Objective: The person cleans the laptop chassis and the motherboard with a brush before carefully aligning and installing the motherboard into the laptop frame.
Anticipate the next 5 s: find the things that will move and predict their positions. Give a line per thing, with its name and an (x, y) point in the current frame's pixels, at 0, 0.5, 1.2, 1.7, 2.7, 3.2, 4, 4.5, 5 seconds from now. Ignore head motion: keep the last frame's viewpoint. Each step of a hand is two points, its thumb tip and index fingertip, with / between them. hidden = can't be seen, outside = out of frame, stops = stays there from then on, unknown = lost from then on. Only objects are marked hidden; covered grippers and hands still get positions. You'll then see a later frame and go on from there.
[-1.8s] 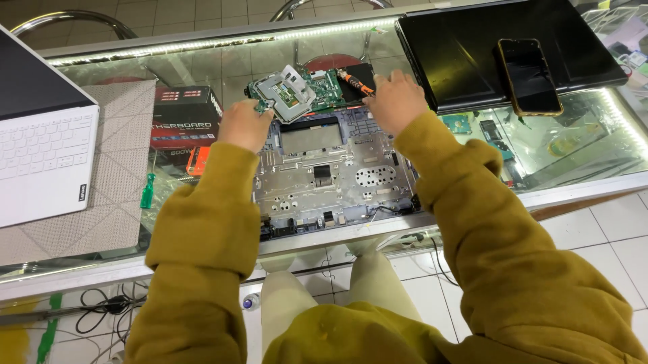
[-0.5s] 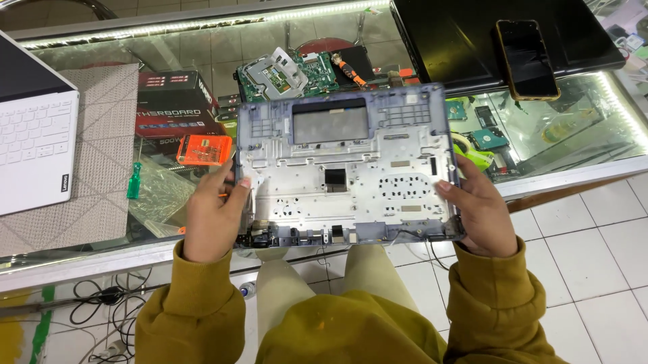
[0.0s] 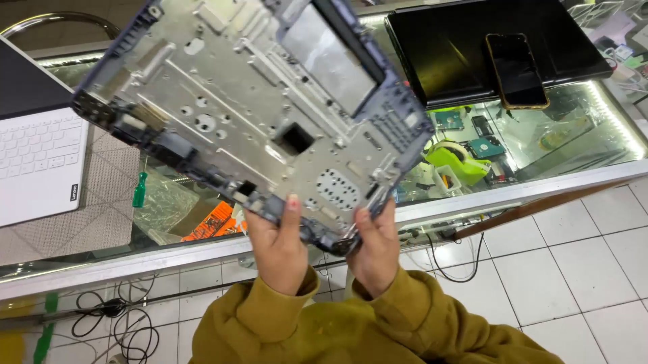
laptop chassis with silver metal plate: (258, 111) (264, 98) (325, 190) (324, 184) (319, 175) stops
touchpad module in silver bracket: (276, 89) (276, 89) (276, 89) (276, 89) (276, 89) (269, 86) (346, 167) (342, 198) (333, 198)
orange and black screwdriver: (345, 82) (345, 82) (345, 82) (345, 82) (332, 71) (335, 78) (340, 91) stops
left hand: (293, 200)/(284, 205) (189, 104)/(189, 76) (273, 135)/(274, 109) (292, 228)/(274, 179) (293, 164)/(277, 154) (260, 115)/(267, 108) (300, 160)/(310, 146) (296, 170)/(305, 159) (296, 172)/(305, 161)
right hand: (357, 212)/(370, 179) (421, 135)/(422, 120) (423, 177)/(414, 178) (401, 172)/(403, 163) (337, 96)/(339, 87) (296, 78)/(303, 85) (367, 141)/(362, 133) (359, 173)/(354, 172) (352, 173)/(346, 173)

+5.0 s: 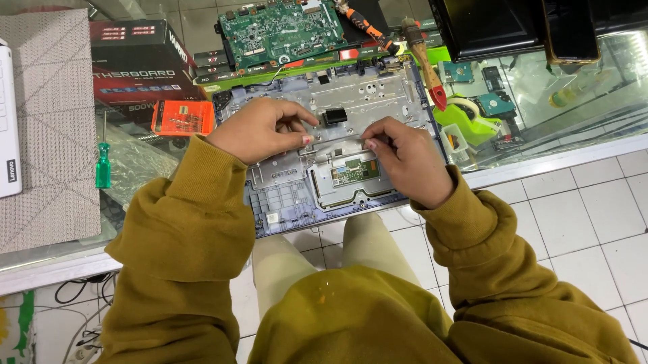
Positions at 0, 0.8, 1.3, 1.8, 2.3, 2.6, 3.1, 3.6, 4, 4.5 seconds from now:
left hand: (305, 140)/(315, 125) (305, 141)/(314, 125) (305, 141)/(314, 125) (305, 141)/(315, 124) (304, 141)/(314, 123) (313, 171)/(317, 147) (301, 197)/(303, 180) (298, 197)/(310, 183) (315, 208)/(320, 191) (334, 203)/(331, 184)
right hand: (375, 141)/(366, 141) (374, 140)/(365, 142) (368, 143)/(361, 143) (367, 150)/(361, 141) (365, 176)/(358, 159) (371, 184)/(364, 161) (382, 200)/(384, 166) (377, 200)/(385, 174) (420, 185)/(409, 175) (404, 189)/(398, 178)

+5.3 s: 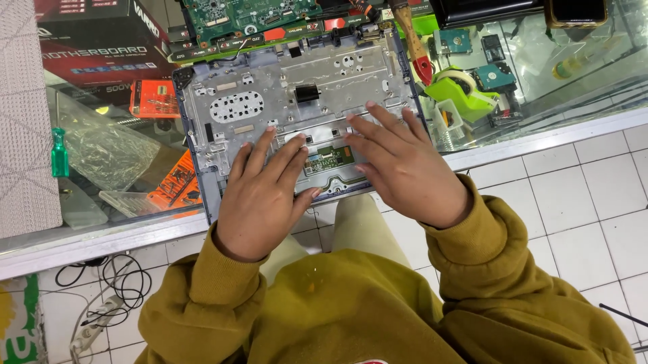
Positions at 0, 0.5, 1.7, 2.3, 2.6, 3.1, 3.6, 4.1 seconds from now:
right hand: (362, 164)/(344, 139) (347, 176)/(339, 138) (356, 174)/(345, 140) (348, 175)/(343, 140) (357, 118)/(356, 78) outside outside outside

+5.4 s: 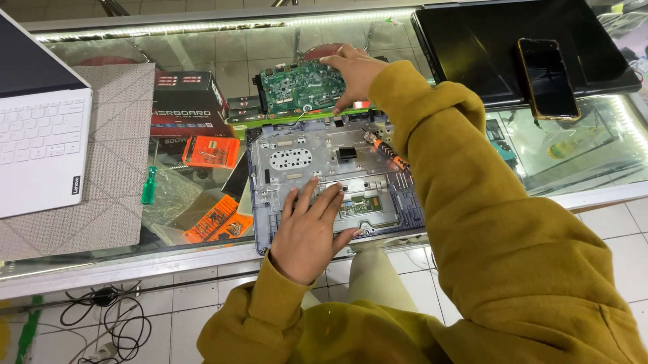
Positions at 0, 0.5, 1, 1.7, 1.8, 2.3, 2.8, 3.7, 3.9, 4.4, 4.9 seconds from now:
orange and black screwdriver: (388, 152) (388, 152) (388, 152) (396, 147) (399, 148) (393, 154) (323, 194) (330, 209) stops
green laptop motherboard: (302, 87) (349, 113) (341, 199) (303, 188) (300, 186) (259, 167) (240, 164) (275, 151) (320, 144) (340, 127) (359, 144)
left hand: (358, 229)/(341, 193) (352, 225)/(340, 197) (279, 214)/(273, 198) (237, 216)/(239, 202) (234, 217)/(236, 204) (206, 215)/(205, 199) (192, 214)/(182, 210) (222, 186)/(216, 180) (263, 164)/(256, 154) (283, 132)/(278, 135) (314, 145)/(302, 135)
right hand: (333, 117)/(320, 59) (380, 165)/(394, 77) (385, 244)/(382, 167) (414, 157)/(413, 152) (417, 155)/(414, 154) (415, 167)/(404, 165) (350, 224)/(327, 201) (383, 200)/(382, 183) (436, 146)/(429, 131) (397, 106)/(398, 111) (401, 103)/(398, 101)

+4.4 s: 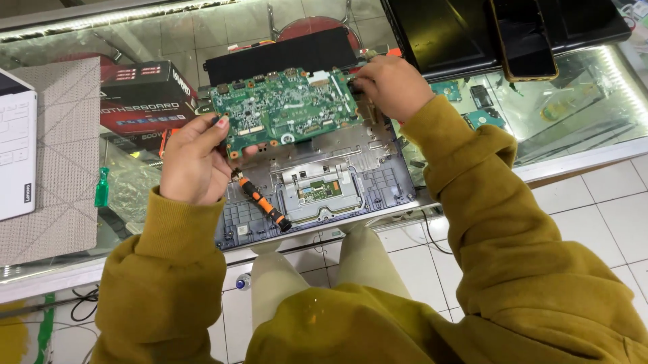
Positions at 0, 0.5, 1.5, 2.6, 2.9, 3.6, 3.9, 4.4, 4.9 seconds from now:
green laptop motherboard: (286, 109) (316, 125) (322, 122) (329, 117) (329, 116) (331, 119) (331, 119) (331, 119) (298, 117)
left hand: (224, 120)/(220, 125) (266, 131)/(258, 120) (276, 132)/(261, 112) (282, 129)/(266, 108) (283, 130)/(268, 107) (286, 136)/(268, 109) (284, 137)/(267, 107) (282, 134)/(267, 105) (236, 134)/(221, 98)

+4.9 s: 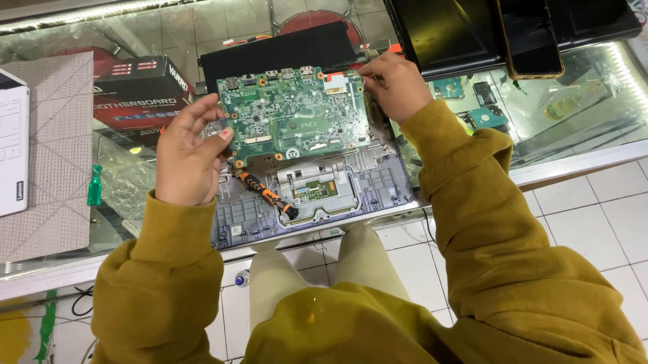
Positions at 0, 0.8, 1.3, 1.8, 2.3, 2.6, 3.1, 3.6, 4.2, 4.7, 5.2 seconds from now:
green laptop motherboard: (294, 116) (291, 102) (338, 119) (374, 109) (320, 130) (327, 135) (320, 139) (321, 154) (349, 126) (323, 133) (336, 146)
left hand: (229, 134)/(214, 97) (263, 155)/(232, 110) (305, 188)/(315, 157) (335, 193)/(322, 129) (267, 144)/(275, 134) (267, 141)/(274, 130) (264, 129)/(274, 116) (251, 98)/(279, 91) (295, 170)/(299, 141) (256, 142)/(266, 134) (257, 134)/(275, 122)
right hand: (367, 79)/(360, 73) (307, 218)/(312, 115) (385, 149)/(396, 151) (398, 163)/(407, 132) (356, 169)/(347, 142) (399, 144)/(397, 118) (401, 143)/(406, 114) (368, 176)/(366, 158) (349, 182)/(365, 160) (378, 194)/(380, 160) (407, 164)/(407, 139)

